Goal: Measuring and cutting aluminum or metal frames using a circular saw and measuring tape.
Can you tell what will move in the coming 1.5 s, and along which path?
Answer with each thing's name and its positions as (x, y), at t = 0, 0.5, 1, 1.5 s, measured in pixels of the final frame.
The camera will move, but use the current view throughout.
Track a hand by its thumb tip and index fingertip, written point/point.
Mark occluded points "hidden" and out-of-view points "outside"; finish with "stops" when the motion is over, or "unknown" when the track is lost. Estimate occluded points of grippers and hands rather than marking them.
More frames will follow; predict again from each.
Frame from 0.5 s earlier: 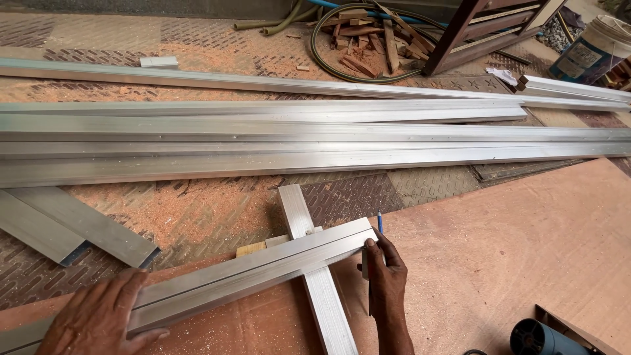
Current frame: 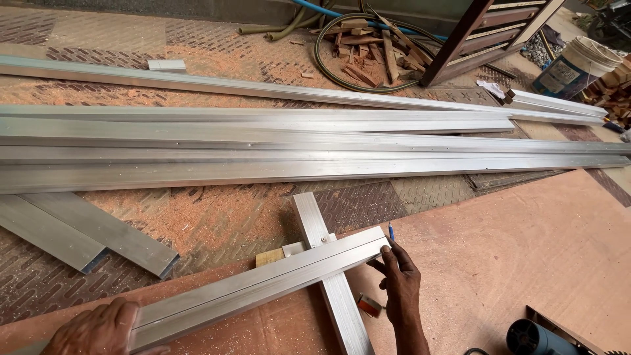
pair of long aluminum bars: (232, 291) (202, 302) (182, 305) (123, 327)
blue pen: (391, 235) (401, 232) (397, 233) (378, 273)
right hand: (386, 250)/(387, 241) (374, 245)/(381, 236) (375, 242)/(381, 237) (375, 311)/(368, 281)

